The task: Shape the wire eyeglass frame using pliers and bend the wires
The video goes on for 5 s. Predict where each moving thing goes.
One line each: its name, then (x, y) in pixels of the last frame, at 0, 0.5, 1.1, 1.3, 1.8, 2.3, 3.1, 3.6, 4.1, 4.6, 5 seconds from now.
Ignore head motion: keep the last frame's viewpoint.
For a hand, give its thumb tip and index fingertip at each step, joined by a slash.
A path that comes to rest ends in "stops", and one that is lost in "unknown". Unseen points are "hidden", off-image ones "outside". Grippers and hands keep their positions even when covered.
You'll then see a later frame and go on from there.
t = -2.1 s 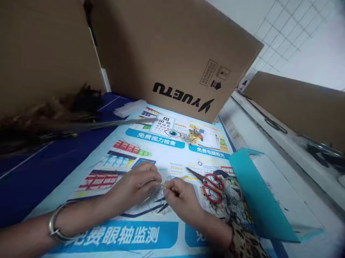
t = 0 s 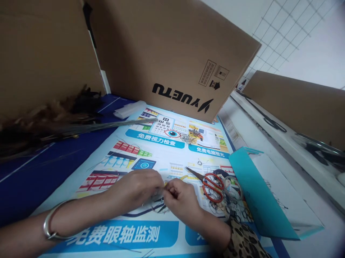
yellow-handled needle-nose pliers: hidden (168, 200) (168, 200) (171, 196) (176, 180) (175, 174) (176, 171) (168, 177) (167, 179) (172, 177) (165, 180)
thin wire eyeglass frame: (163, 189) (161, 187) (154, 184) (154, 184) (152, 181) (152, 178) (153, 178) (154, 178) (154, 178) (155, 179) (156, 181)
left hand: (158, 183)/(160, 192) (157, 179)/(157, 186) (157, 175)/(154, 177) (157, 174)/(154, 176) (154, 168)/(154, 171) (153, 167)/(155, 168) (153, 168)/(156, 168) (154, 168)/(156, 166) (153, 169)/(155, 166) (155, 168)/(158, 166) (155, 171)/(158, 170)
right hand: (166, 191)/(165, 195) (168, 187)/(168, 187) (179, 205)/(175, 180) (179, 201)/(178, 187) (184, 184)/(180, 180) (185, 181)/(178, 166) (182, 181)/(176, 175) (174, 185)/(169, 181) (170, 187)/(171, 181) (169, 185)/(174, 181) (164, 188)/(167, 183)

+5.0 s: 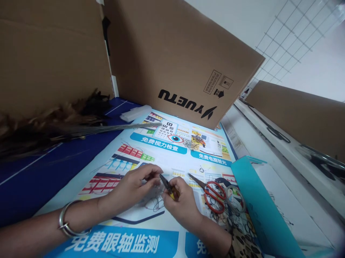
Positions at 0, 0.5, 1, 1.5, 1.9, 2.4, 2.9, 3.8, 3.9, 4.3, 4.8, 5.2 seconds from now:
left hand: (157, 177)/(160, 176) (158, 178)/(162, 175) (159, 178)/(162, 173) (156, 176)/(160, 170) (156, 178)/(161, 174) (155, 178)/(161, 175) (155, 178)/(160, 176) (154, 184)/(159, 184) (154, 183)/(159, 185) (158, 180)/(162, 175) (162, 184)/(159, 181) (161, 183)/(156, 181)
right hand: (165, 195)/(168, 190) (166, 194)/(170, 190) (166, 194)/(169, 191) (175, 192)/(172, 187) (178, 193)/(178, 193) (176, 193)/(176, 191) (175, 193)/(174, 190) (175, 194)/(176, 195) (174, 195)/(176, 195) (174, 196)/(176, 198) (175, 196)/(180, 201) (173, 196)/(177, 201)

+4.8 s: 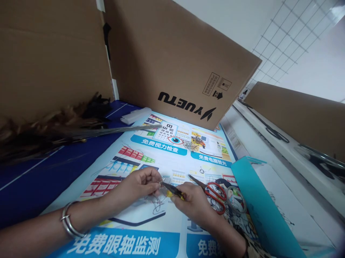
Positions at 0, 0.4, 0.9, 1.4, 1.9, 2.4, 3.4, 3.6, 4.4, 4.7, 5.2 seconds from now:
yellow-handled needle-nose pliers: (174, 191) (173, 192) (173, 190) (172, 189) (171, 189) (171, 190) (173, 189) (173, 189) (178, 187) (178, 185) (174, 198)
thin wire eyeglass frame: (160, 186) (158, 186) (157, 185) (158, 185) (156, 185) (156, 185) (159, 186) (159, 186) (159, 181) (155, 176) (151, 176)
left hand: (163, 185)/(159, 183) (161, 184)/(157, 183) (161, 185)/(157, 182) (161, 186)/(156, 183) (160, 186)/(157, 183) (160, 186)/(156, 184) (161, 183)/(158, 182) (160, 183)/(158, 183) (160, 176)/(155, 174) (157, 167)/(153, 166) (155, 164)/(150, 164)
right hand: (176, 197)/(181, 202) (174, 198)/(178, 202) (176, 194)/(177, 192) (178, 193)/(178, 191) (179, 192)/(178, 191) (179, 193)/(178, 192) (178, 192)/(177, 187) (178, 192)/(177, 188) (177, 190)/(177, 186) (178, 189)/(178, 186) (178, 202)/(181, 202)

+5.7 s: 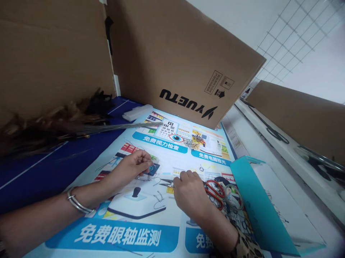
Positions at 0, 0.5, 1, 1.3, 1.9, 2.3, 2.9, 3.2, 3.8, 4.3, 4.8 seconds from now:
thin wire eyeglass frame: (150, 171) (149, 169) (148, 171) (146, 174) (146, 176) (152, 181) (153, 183) (154, 184) (154, 179) (156, 186) (156, 182)
left hand: (155, 161)/(150, 162) (155, 160)/(150, 161) (150, 163)/(149, 162) (147, 167)/(146, 169) (141, 172)/(146, 170) (151, 183)/(156, 180) (148, 181)/(153, 185) (147, 182)/(153, 188) (153, 173)/(148, 176) (156, 184)/(151, 184) (154, 175)/(152, 179)
right hand: (178, 185)/(177, 186) (178, 187)/(176, 187) (174, 188)/(174, 188) (173, 187)/(171, 185) (173, 186)/(171, 182) (172, 186)/(171, 184) (174, 184)/(172, 185) (175, 185)/(171, 182) (173, 183)/(172, 180) (166, 191)/(163, 186) (167, 188)/(170, 195)

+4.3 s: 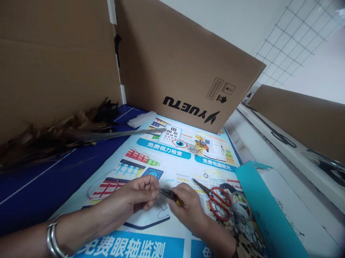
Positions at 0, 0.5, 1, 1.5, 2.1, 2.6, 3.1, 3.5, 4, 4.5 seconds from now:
yellow-handled needle-nose pliers: (171, 195) (174, 192) (176, 188) (176, 188) (179, 184) (179, 186) stops
thin wire eyeglass frame: (161, 193) (160, 189) (152, 185) (152, 189) (156, 189) (160, 199) (159, 199) (159, 198) (162, 194) (163, 194)
left hand: (160, 192)/(155, 191) (158, 182)/(156, 186) (147, 176)/(149, 178) (147, 181)/(148, 185) (151, 178)/(148, 183) (158, 187)/(152, 192) (156, 187)/(151, 191) (157, 188)/(151, 192) (163, 186)/(158, 191) (161, 185)/(160, 188)
right hand: (170, 199)/(167, 194) (171, 196)/(174, 203) (174, 191)/(175, 198) (174, 191)/(175, 199) (176, 189)/(176, 194) (174, 190)/(175, 198) (174, 192)/(175, 199) stops

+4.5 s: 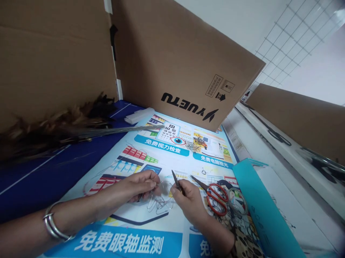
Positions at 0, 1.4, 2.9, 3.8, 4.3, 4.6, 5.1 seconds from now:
left hand: (160, 181)/(159, 185) (160, 180)/(161, 185) (157, 178)/(162, 178) (156, 174)/(161, 173) (156, 179)/(159, 176) (159, 184)/(161, 183) (158, 191)/(161, 180)

